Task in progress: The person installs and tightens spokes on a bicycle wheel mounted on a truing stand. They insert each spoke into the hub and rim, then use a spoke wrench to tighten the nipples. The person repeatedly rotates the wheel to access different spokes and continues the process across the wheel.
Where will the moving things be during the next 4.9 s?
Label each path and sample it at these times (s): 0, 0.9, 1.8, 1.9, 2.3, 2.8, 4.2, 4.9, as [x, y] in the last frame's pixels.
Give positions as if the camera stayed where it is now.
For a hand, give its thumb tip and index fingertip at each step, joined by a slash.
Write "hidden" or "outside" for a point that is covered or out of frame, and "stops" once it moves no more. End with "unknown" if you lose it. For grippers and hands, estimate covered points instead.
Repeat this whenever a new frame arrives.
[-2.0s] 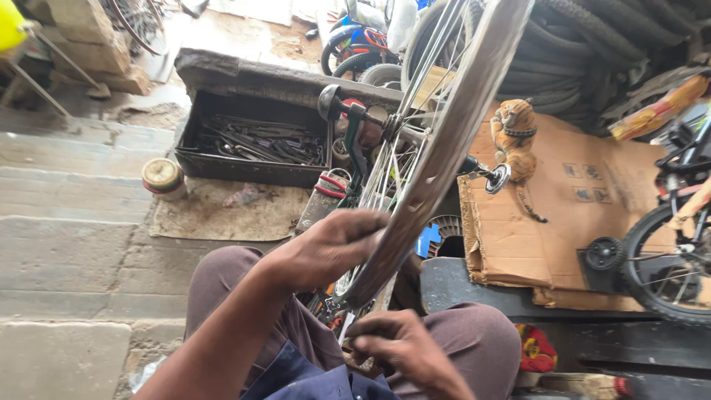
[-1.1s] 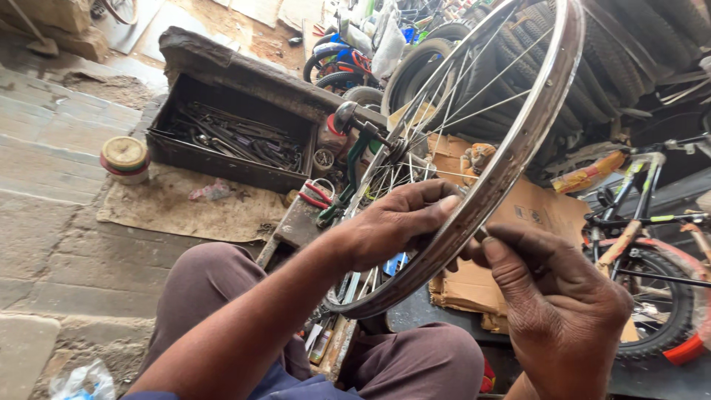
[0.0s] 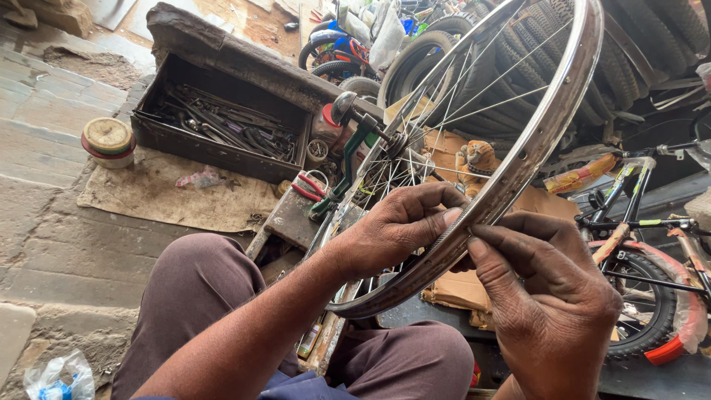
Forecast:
small metal spoke nipple: [469, 229] [439, 231] hidden hidden hidden hidden hidden hidden
left hand: [455, 215]/[470, 220] [421, 231]/[441, 226] [432, 212]/[453, 209] [434, 212]/[455, 213] [435, 214]/[459, 212] [436, 207]/[455, 207] [442, 206]/[463, 210] [445, 208]/[464, 214]
right hand: [480, 246]/[485, 230] [438, 250]/[453, 234] [448, 240]/[476, 222] [495, 237]/[521, 221] [451, 274]/[463, 274] [406, 291]/[409, 289] stops

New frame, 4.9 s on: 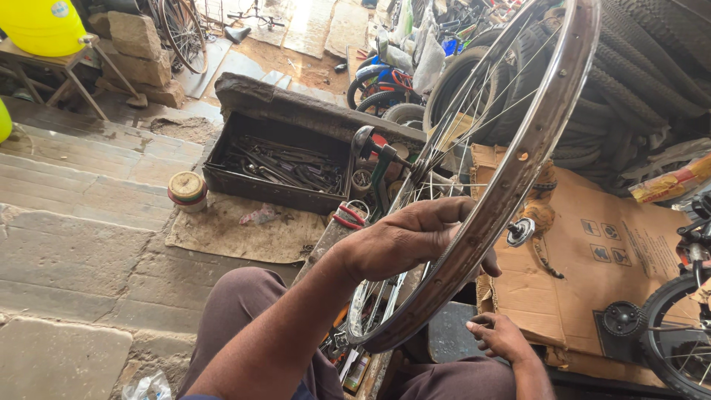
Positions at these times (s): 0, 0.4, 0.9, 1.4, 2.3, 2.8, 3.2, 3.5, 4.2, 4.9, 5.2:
bicycle wheel with steel rim: [458, 180] [456, 180] [460, 181] [456, 182] [460, 196] [457, 192] [456, 186] stops
left hand: [458, 235]/[486, 239] [455, 234]/[485, 221] [452, 235]/[480, 227] [454, 240]/[478, 223] [445, 232]/[464, 213] [443, 233]/[460, 210] [452, 234]/[473, 215] [454, 237]/[473, 219] [453, 241]/[471, 222] [464, 204]/[479, 191] [467, 214]/[486, 211]

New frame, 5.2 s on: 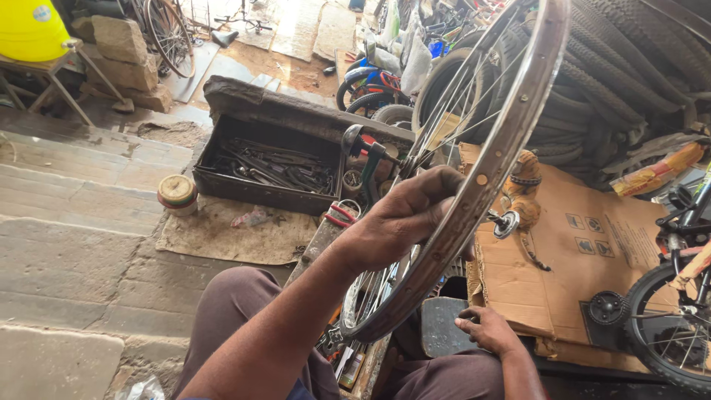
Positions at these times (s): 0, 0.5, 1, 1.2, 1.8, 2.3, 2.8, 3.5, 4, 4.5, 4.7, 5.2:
bicycle wheel with steel rim: [444, 178] [444, 179] [444, 179] [445, 180] [441, 179] [434, 190] [424, 183] [442, 181] [433, 182] [428, 176] [429, 174] [417, 174]
thin steel spoke: hidden hidden hidden hidden hidden hidden hidden hidden [418, 248] [455, 269] [451, 264] [441, 297]
left hand: [454, 204]/[471, 201] [447, 192]/[469, 175] [443, 212]/[464, 195] [441, 212]/[461, 155] [430, 223]/[443, 222] [423, 250]/[443, 248] [404, 241]/[399, 229] [397, 241]/[367, 222] [349, 257]/[339, 238] [317, 305]/[324, 275] [318, 298]/[327, 281] [338, 299]/[355, 269]
right hand: [451, 319]/[456, 315] [452, 319]/[458, 315] [453, 319]/[458, 314] [453, 319]/[458, 314] [451, 320]/[455, 315] [441, 312]/[451, 297] [365, 294]/[382, 297] [373, 294]/[377, 282] [383, 273]/[391, 275] [405, 258]/[408, 259] [405, 257]/[406, 254] [413, 303]/[407, 306]

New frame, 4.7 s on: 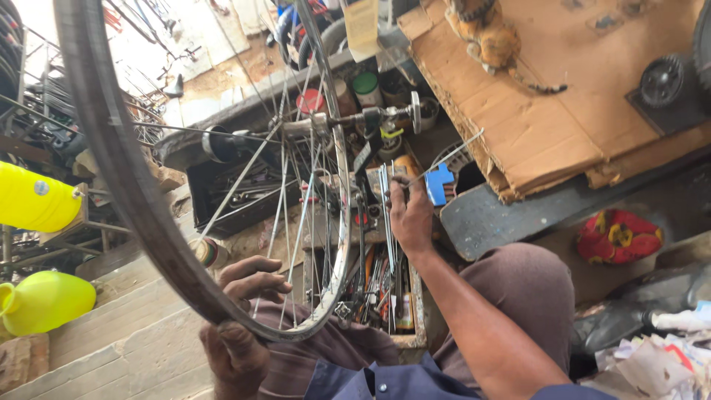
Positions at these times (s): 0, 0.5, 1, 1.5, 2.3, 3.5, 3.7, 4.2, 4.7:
bicycle wheel with steel rim: [267, 128] [263, 134] [322, 118] [317, 115] [272, 137] stops
thin steel spoke: [444, 158] [449, 199] [382, 225] [316, 252] [263, 250] [221, 212] [225, 193] [232, 190] [217, 178]
left hand: [224, 329]/[275, 282] [256, 312]/[296, 254] [331, 260]/[344, 254] [341, 264]/[349, 255] [254, 261]/[258, 257] [189, 221]/[200, 216] [192, 211]/[204, 206] [213, 195]/[224, 191] [224, 175]/[236, 173]
right hand: [393, 183]/[395, 178] [423, 223]/[424, 227] [384, 289]/[386, 276] [380, 283]/[380, 268] [326, 253]/[332, 253] [312, 225]/[321, 217] [316, 223]/[324, 228] [313, 226]/[327, 210] [313, 227]/[328, 211]

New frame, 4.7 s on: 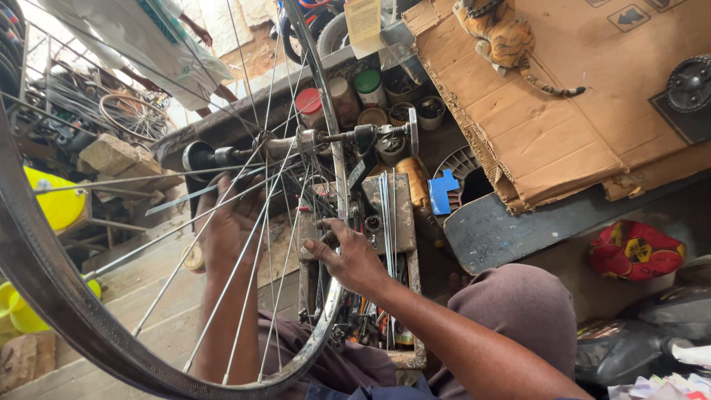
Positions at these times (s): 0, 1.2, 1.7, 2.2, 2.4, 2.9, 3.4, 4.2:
thin steel spoke: [206, 190] [210, 206] [207, 207] [208, 207] [207, 206] [240, 189] [347, 129] [414, 98]
left hand: [213, 187]/[226, 184] [199, 205]/[212, 201] [194, 200]/[202, 199] [192, 195]/[206, 197] [190, 195]/[205, 197] [237, 179]/[251, 184] [265, 171]/[277, 171] [251, 194]/[265, 187]
right hand: [307, 242]/[325, 222] [301, 248]/[324, 219] [304, 250]/[324, 221] [304, 249]/[326, 220] [304, 249]/[325, 220] [312, 236]/[327, 212] [375, 108]/[381, 104] [538, 32]/[527, 40]

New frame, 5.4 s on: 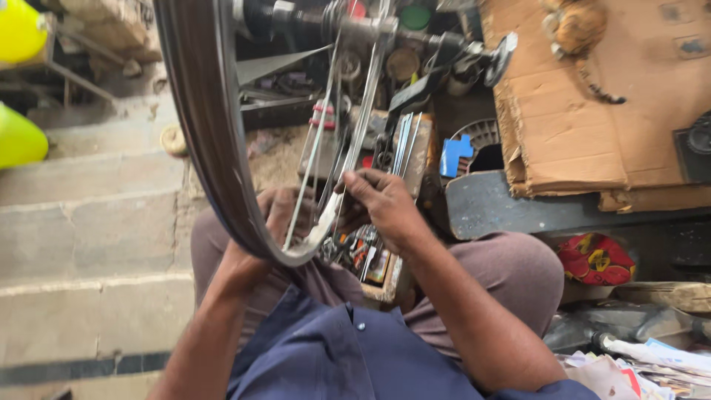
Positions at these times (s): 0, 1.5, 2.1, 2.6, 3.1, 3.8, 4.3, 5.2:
bicycle wheel with steel rim: [306, 33] [425, 86] [387, 86] outside [453, 0] [457, 14] [432, 22] [385, 42]
left hand: [285, 192]/[309, 204] [175, 207]/[183, 212] [268, 302]/[264, 305] [264, 285]/[246, 301] [253, 300]/[245, 303] [235, 279]/[231, 274] [276, 194]/[273, 182] [320, 196]/[321, 190]
right hand: [351, 173]/[341, 192] [377, 184]/[375, 181] [412, 158]/[415, 171] [441, 199]/[436, 211] [431, 211]/[426, 222] [407, 212]/[404, 223] [353, 206]/[355, 203] [334, 216]/[332, 211]

